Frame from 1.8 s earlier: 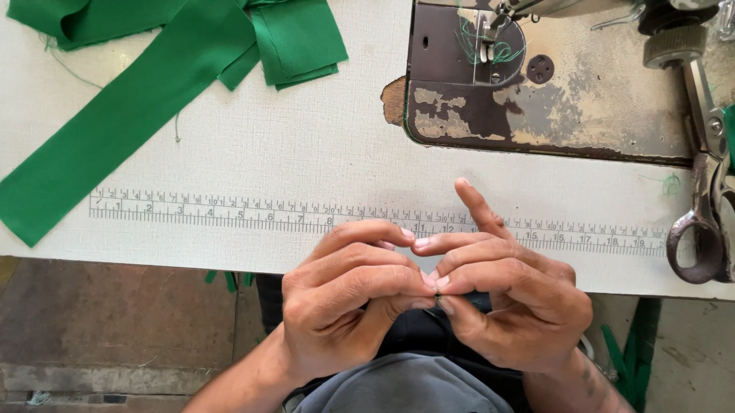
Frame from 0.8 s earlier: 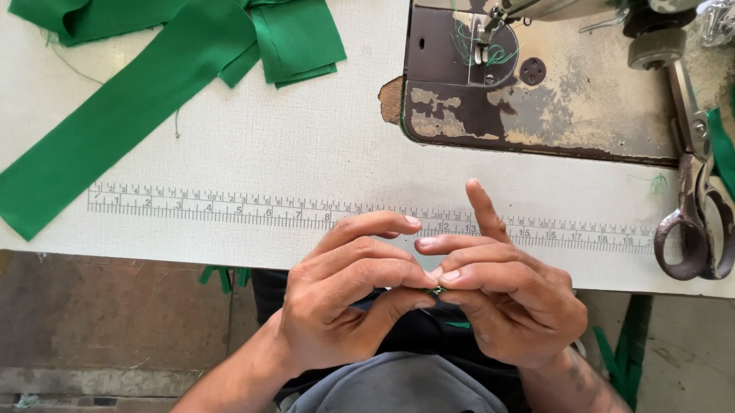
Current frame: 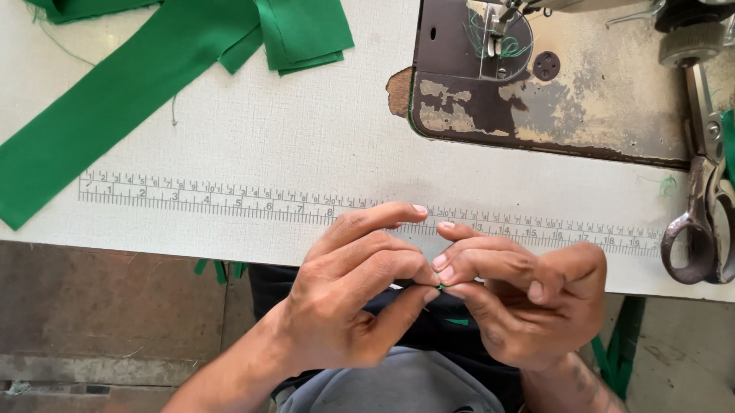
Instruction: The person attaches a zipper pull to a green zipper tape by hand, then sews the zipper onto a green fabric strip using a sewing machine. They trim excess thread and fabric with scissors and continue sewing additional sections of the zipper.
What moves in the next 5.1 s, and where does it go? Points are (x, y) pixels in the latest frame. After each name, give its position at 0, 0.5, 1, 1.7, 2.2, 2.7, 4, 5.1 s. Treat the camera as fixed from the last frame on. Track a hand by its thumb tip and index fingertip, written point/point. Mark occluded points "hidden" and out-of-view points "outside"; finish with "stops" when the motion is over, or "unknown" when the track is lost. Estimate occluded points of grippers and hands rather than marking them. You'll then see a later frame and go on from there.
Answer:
green zipper with fabric panel: (441, 287) (451, 292) (444, 292) (449, 283) (451, 279) (455, 281) (443, 284) (405, 304)
silver zipper pull: hidden (445, 301) (440, 294) (440, 285) (441, 290) hidden hidden (405, 310)
left hand: (428, 279)/(426, 278) (432, 286)/(431, 291) (430, 293)/(420, 292) (431, 282)/(424, 281) (435, 281)/(427, 277) (416, 272)/(441, 278) (435, 280)/(444, 271) (410, 329)/(403, 308)
right hand: (461, 281)/(536, 292) (468, 293)/(491, 235) (448, 288)/(448, 282) (441, 282)/(448, 284) (446, 280)/(447, 276) (442, 281)/(443, 277) (454, 263)/(451, 266) (415, 322)/(412, 317)

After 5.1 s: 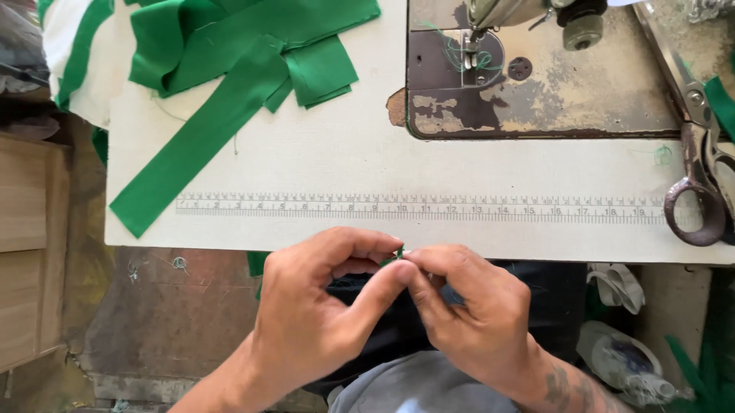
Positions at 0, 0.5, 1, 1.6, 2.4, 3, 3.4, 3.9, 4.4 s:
silver zipper pull: (399, 257) (388, 256) (377, 255) (378, 250) (387, 258) (393, 265) (397, 268) (398, 262) (387, 265)
left hand: (398, 264)/(395, 253) (379, 253)/(376, 255) (376, 228)/(375, 231) (380, 222)/(374, 227) (377, 241)/(375, 249) (381, 244)/(376, 258) (382, 247)/(376, 260) (387, 259)/(381, 250) (376, 262)/(370, 256)
right hand: (410, 270)/(409, 267) (382, 270)/(387, 282) (388, 248)/(402, 272) (392, 247)/(392, 222) (405, 247)/(410, 247) (406, 248)/(408, 250) (406, 257)/(412, 258) (402, 253)/(404, 247) (400, 258)/(403, 253)

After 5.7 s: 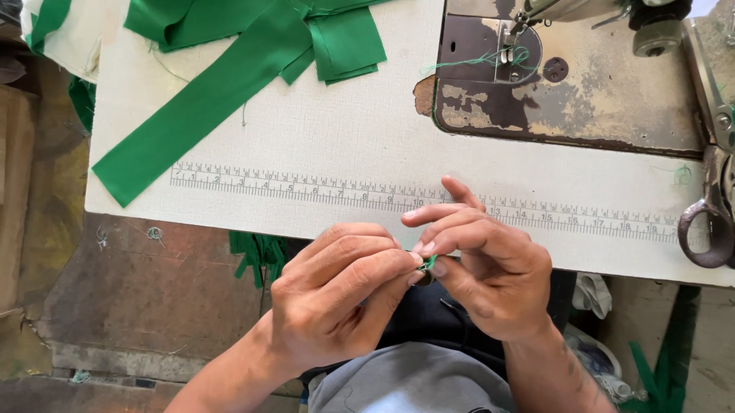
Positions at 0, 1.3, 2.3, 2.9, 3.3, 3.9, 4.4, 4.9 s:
green zipper with fabric panel: (428, 264) (428, 263) (412, 272) (410, 263) (410, 267) (416, 267) (406, 268) (407, 270)
left hand: (411, 266)/(413, 262) (410, 258)/(413, 261) (401, 265)/(398, 268) (397, 259)/(391, 264) (397, 264)/(393, 270) stops
right hand: (430, 263)/(433, 258) (427, 257)/(429, 260) (419, 266)/(425, 270) (415, 266)/(425, 266) (415, 268)/(422, 272) (416, 255)/(422, 263) (412, 259)/(418, 262) (412, 260)/(418, 266)

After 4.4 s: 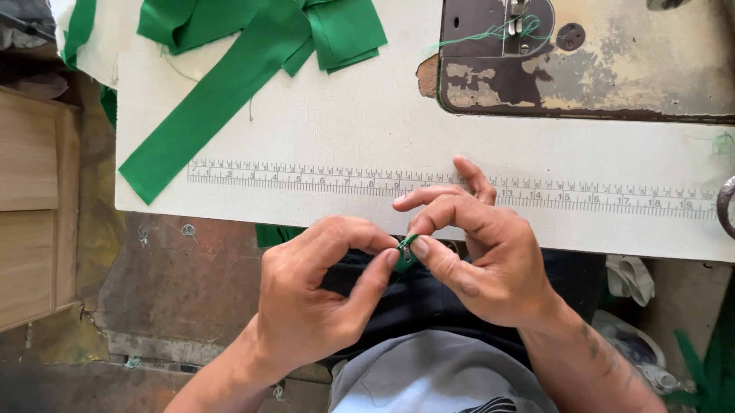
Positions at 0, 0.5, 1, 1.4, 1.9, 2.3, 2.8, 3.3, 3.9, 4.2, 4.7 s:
green zipper with fabric panel: (405, 252) (407, 254) (406, 250) (397, 259) (391, 269) (386, 278) (391, 261) (403, 259) (394, 277) stops
silver zipper pull: (405, 252) (404, 253) (403, 254) (392, 269) hidden hidden hidden (403, 265) (393, 281) (400, 284) hidden
left hand: (392, 252)/(388, 251) (397, 249)/(391, 254) (390, 248)/(385, 251) (379, 263)/(384, 267) (369, 264)/(388, 270) (386, 257)/(389, 264) (382, 249)/(381, 255) (388, 267)/(383, 263) (379, 269)/(378, 277) stops
right hand: (413, 243)/(419, 246) (413, 244)/(419, 250) (421, 247)/(426, 221) (396, 277)/(403, 271) (383, 280)/(399, 300) (390, 271)/(407, 291) (386, 286)/(409, 287) (423, 260)/(419, 253) (410, 273)/(400, 272) (410, 272)/(405, 268) (411, 273)/(408, 265)

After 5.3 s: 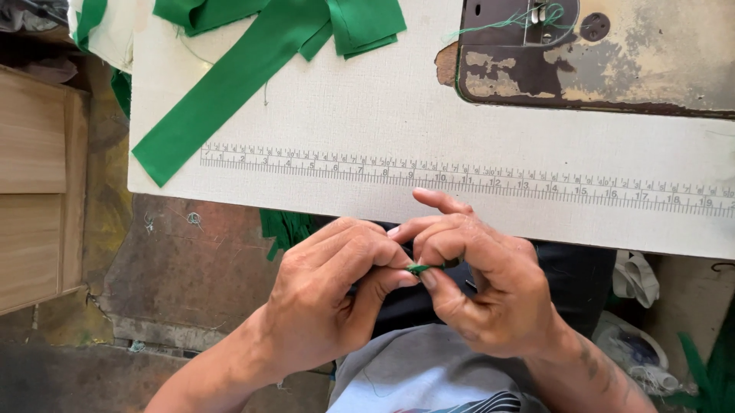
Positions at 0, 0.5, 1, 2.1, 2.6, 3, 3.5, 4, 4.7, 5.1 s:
green zipper with fabric panel: (418, 268) (418, 254) (411, 262) (420, 263) (415, 268) (418, 263) (419, 255) (432, 254) (434, 307) (442, 309)
silver zipper pull: hidden (423, 269) (414, 278) (425, 286) (430, 273) (442, 261) (437, 255) (423, 243) hidden hidden
left hand: (401, 264)/(398, 272) (408, 269)/(405, 261) (393, 268)/(389, 276) (408, 269)/(398, 275) (409, 270)/(407, 273) (421, 263)/(421, 263) (415, 260)/(420, 250) (416, 241)/(413, 243) (422, 247)/(425, 250) (431, 244)/(424, 250)
right hand: (426, 264)/(427, 273) (432, 258)/(428, 258) (424, 270)/(429, 269) (424, 271)/(431, 276) (441, 274)/(438, 262) (451, 256)/(448, 256) (448, 246)/(446, 243) (431, 264)/(446, 247) (421, 253)/(432, 272) (424, 245)/(452, 272)

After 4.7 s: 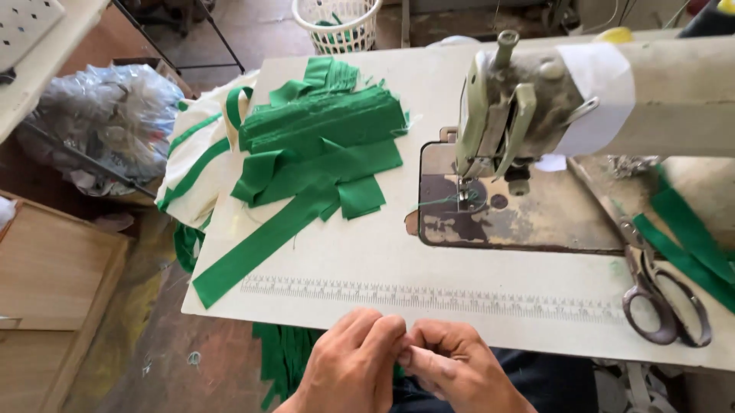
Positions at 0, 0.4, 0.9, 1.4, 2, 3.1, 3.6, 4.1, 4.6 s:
green zipper with fabric panel: (400, 369) (404, 369) (381, 317) (388, 336) (390, 287) (352, 249) stops
narrow green fabric strip: hidden hidden hidden hidden hidden hidden (432, 292) (448, 301) (431, 263)
left hand: (395, 337)/(398, 340) (398, 330)/(396, 338) (370, 285)/(373, 284) (420, 250)/(435, 251) (327, 297)/(326, 287) (446, 356)/(436, 279) (427, 291)/(422, 275) (428, 293)/(433, 285) (413, 261)/(411, 246)
right hand: (401, 352)/(410, 368) (403, 346)/(426, 368) (394, 348)/(412, 374) (409, 345)/(433, 297) (473, 293)/(482, 289) unknown

